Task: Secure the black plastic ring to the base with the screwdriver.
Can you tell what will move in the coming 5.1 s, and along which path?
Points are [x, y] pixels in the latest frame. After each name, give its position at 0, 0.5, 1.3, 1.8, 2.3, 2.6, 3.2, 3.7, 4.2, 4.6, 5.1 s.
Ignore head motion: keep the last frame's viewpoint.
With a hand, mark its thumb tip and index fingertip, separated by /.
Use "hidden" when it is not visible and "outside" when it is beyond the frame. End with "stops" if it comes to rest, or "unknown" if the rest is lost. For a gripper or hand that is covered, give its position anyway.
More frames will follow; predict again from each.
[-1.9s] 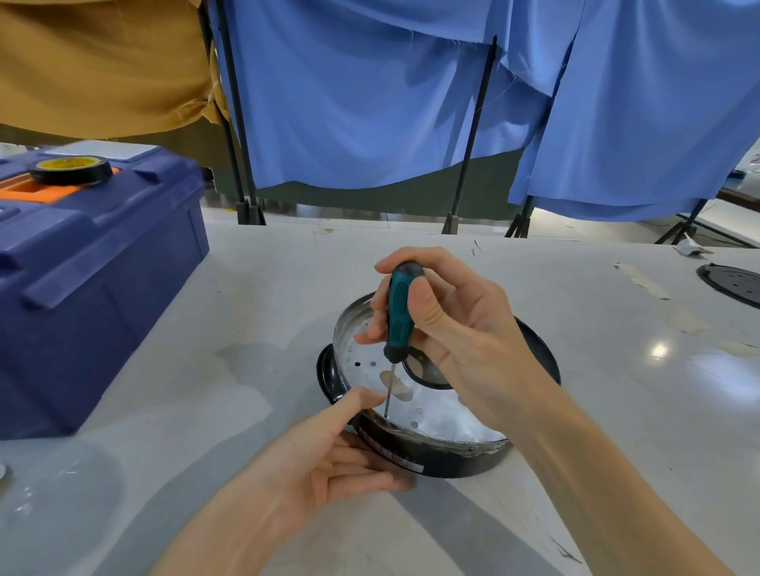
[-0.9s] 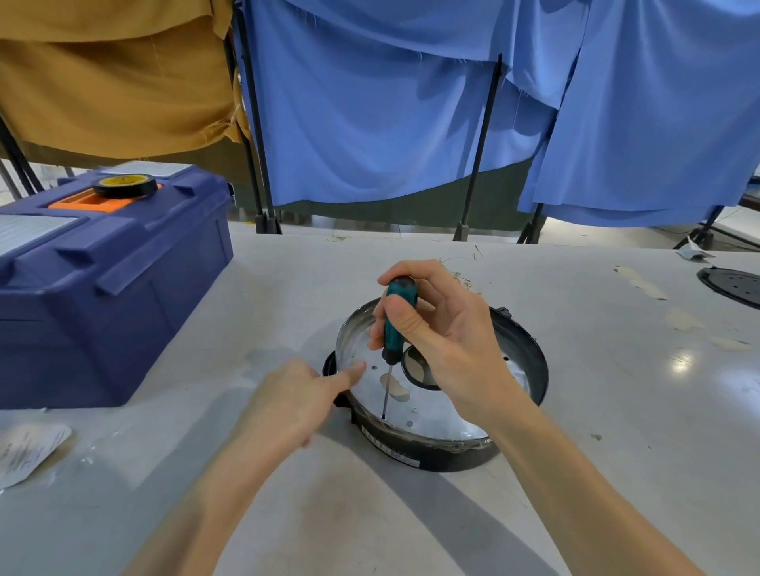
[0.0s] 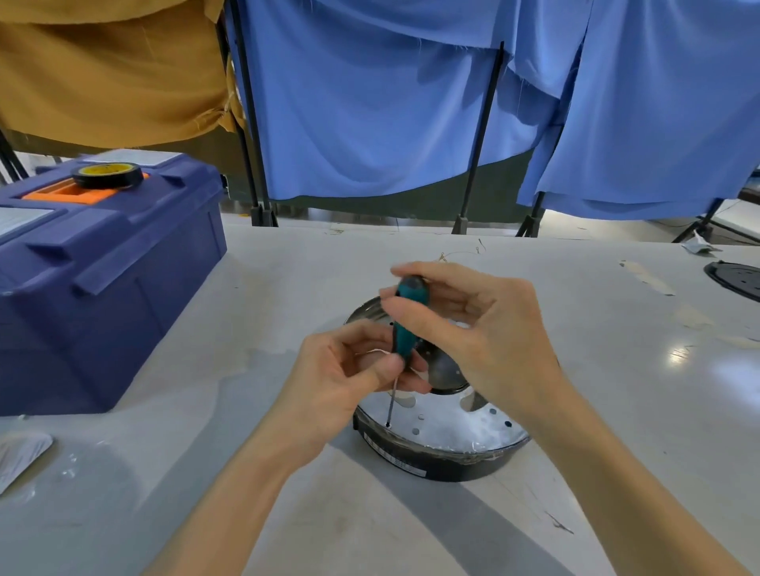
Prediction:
teal and black screwdriver: [403, 350] [408, 347] [387, 349] [398, 346] [394, 355] [391, 352] [400, 349] [416, 346] [461, 334] [614, 317] [635, 414]
round black plastic ring with metal base: [442, 390] [442, 390] [442, 390] [442, 390] [442, 390] [442, 390] [442, 390] [442, 390] [486, 411] [493, 410] [426, 395]
small silver screw: [388, 425] [386, 426] [387, 427] [387, 429] hidden hidden hidden hidden [335, 430] stops
left hand: [399, 354]/[408, 340] [414, 345]/[428, 337] [399, 366]/[399, 345] [419, 356]/[423, 343] [437, 393]/[422, 358] [416, 380]/[430, 406] [410, 370]/[420, 392] [412, 366]/[428, 372] [404, 365]/[431, 364] [389, 369]/[398, 342] [318, 362]/[332, 340]
right hand: [396, 306]/[392, 276] [394, 287]/[406, 284] [368, 310]/[374, 297] [387, 290]/[379, 252] [343, 275]/[397, 305] [355, 295]/[365, 297] [370, 286]/[367, 252] [370, 278]/[406, 294] [418, 265]/[489, 302] [617, 266]/[626, 270] [568, 359]/[578, 373]

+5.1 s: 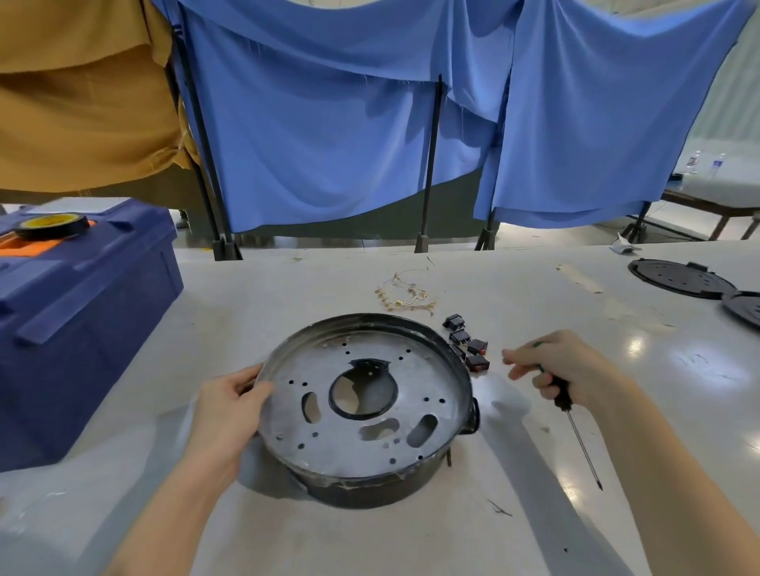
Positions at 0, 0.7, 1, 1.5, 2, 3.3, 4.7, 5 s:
teal and black screwdriver: [563, 401] [491, 444] [494, 443] [511, 349] [427, 289] [428, 309] [436, 405] [428, 415]
round black plastic ring with metal base: [366, 404] [328, 389] [327, 389] [381, 419] [387, 423] [388, 427] [366, 422] [363, 415]
small silver screw: [449, 457] hidden hidden hidden [408, 325] [399, 338] [429, 463] [430, 461]
left hand: [273, 386]/[283, 364] [237, 384]/[240, 352] [233, 386]/[238, 355] [284, 394]/[294, 363] [315, 350]/[318, 335] [350, 346]/[341, 348] [323, 348]/[306, 338] [349, 347]/[344, 323]
right hand: [504, 359]/[514, 370] [413, 465]/[437, 444] [443, 435]/[456, 427] [457, 312]/[455, 310] [402, 309]/[404, 310] [401, 323]/[403, 325] [419, 455]/[427, 447] [415, 475]/[425, 452]

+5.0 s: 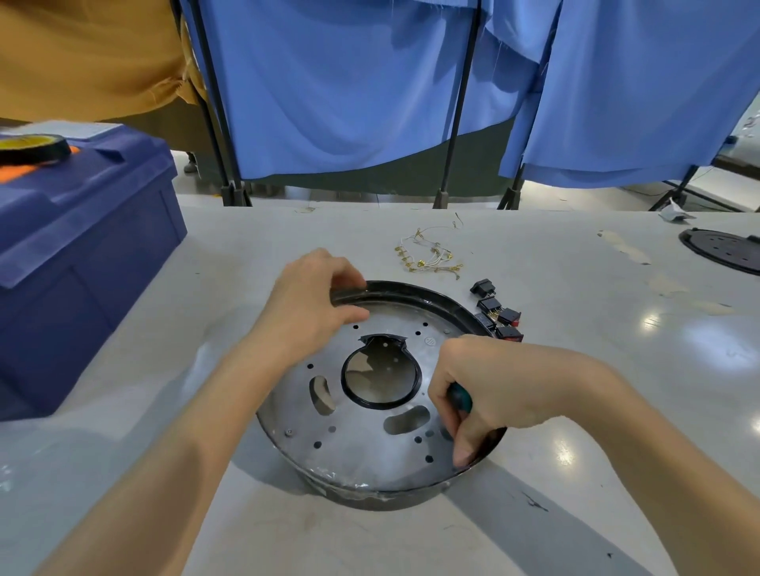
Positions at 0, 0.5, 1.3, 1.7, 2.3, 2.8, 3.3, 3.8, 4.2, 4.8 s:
teal and black screwdriver: [461, 399] [533, 311] [515, 354] [506, 371] [493, 370] [473, 379] [489, 377] [495, 375] [492, 368] [484, 373]
small silver screw: [461, 451] [464, 448] [463, 448] [464, 461] [471, 483] [477, 485] [469, 483] [471, 481] [475, 487] [477, 487]
left hand: [368, 312]/[364, 285] [455, 453]/[477, 433] [446, 456]/[468, 439] [456, 454]/[476, 420] [497, 408]/[487, 417] [508, 411]/[497, 368] [491, 391]/[494, 359] [519, 387]/[517, 382] [484, 380]/[492, 357] [504, 397]/[502, 349]
right hand: [443, 467]/[457, 443] [543, 217]/[508, 230] [540, 257]/[519, 284] [529, 276]/[500, 302] [476, 308]/[477, 293] [456, 336]/[452, 295] [476, 329]/[499, 297] [470, 347]/[485, 304] [475, 316]/[465, 284] [474, 325]/[480, 297]

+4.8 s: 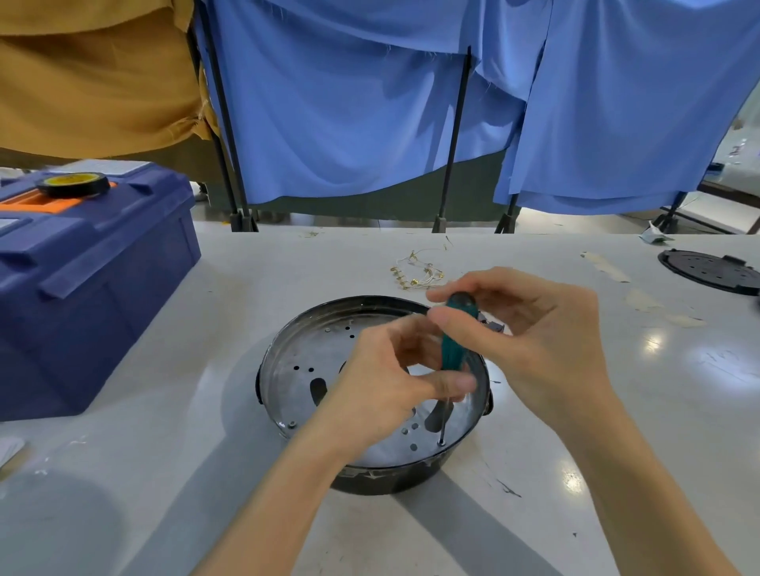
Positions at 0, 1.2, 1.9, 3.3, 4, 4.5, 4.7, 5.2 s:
teal and black screwdriver: [451, 360] [468, 366] [447, 368] [523, 420] [475, 358] [438, 395] [444, 387] [478, 331]
round black plastic ring with metal base: [374, 392] [374, 392] [374, 392] [359, 363] [340, 307] [335, 303] [335, 300] [376, 351]
left hand: [471, 383]/[469, 343] [456, 373]/[469, 361] [441, 359]/[466, 356] [438, 394]/[410, 401] [331, 242]/[334, 240] [315, 236]/[320, 238] [290, 231]/[305, 237] [294, 310]/[317, 311]
right hand: [437, 317]/[446, 298] [436, 323]/[449, 305] [426, 321]/[430, 285] [467, 346]/[456, 358] [436, 266]/[443, 228] [396, 340]/[399, 330] [411, 331]/[405, 318] [461, 338]/[454, 321]

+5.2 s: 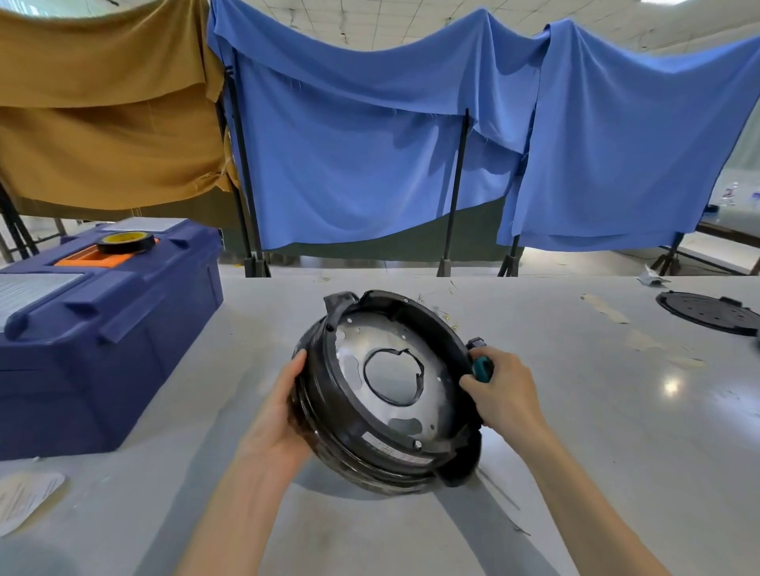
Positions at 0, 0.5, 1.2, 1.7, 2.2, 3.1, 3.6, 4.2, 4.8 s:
teal and black screwdriver: [482, 372] [470, 370] [441, 350] [340, 387] [336, 396] [342, 415] [490, 339] [486, 364] [455, 350]
round black plastic ring with metal base: [387, 391] [392, 413] [395, 430] [401, 432] [398, 437] [410, 448] [412, 446] [401, 449] [403, 449]
left hand: [315, 353]/[334, 353] [295, 363]/[336, 396] [310, 394]/[328, 425] [319, 400]/[333, 437] [316, 406]/[330, 448] [309, 396]/[294, 484] [337, 378]/[348, 357] [339, 373]/[348, 356] [355, 377]/[334, 352]
right hand: [466, 378]/[459, 362] [465, 378]/[460, 361] [420, 357]/[428, 352] [342, 412]/[338, 413] [324, 425]/[322, 421] [340, 443]/[339, 442] [463, 279]/[461, 293] [469, 392]/[495, 376] [437, 354]/[452, 356]

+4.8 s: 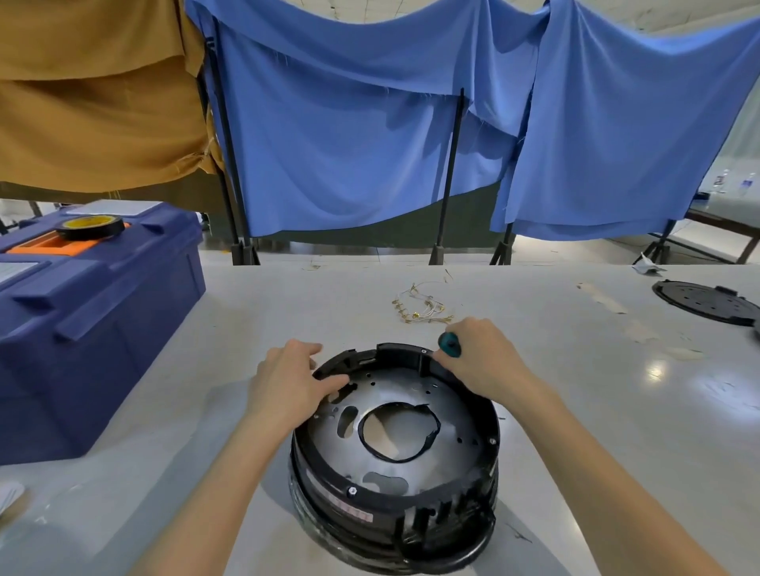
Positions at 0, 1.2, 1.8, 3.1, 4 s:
teal and black screwdriver: [451, 346] [466, 360] [496, 365] [513, 389] [506, 385]
round black plastic ring with metal base: [397, 453] [389, 450] [382, 449] [394, 448] [379, 454]
left hand: [344, 375]/[322, 348] [314, 372]/[326, 365] [306, 369]/[324, 363] [454, 396]/[446, 389] [442, 405]/[458, 373]
right hand: [432, 350]/[448, 352] [463, 380]/[478, 367] [474, 366]/[475, 374] [459, 330]/[466, 356] [485, 334]/[482, 352]

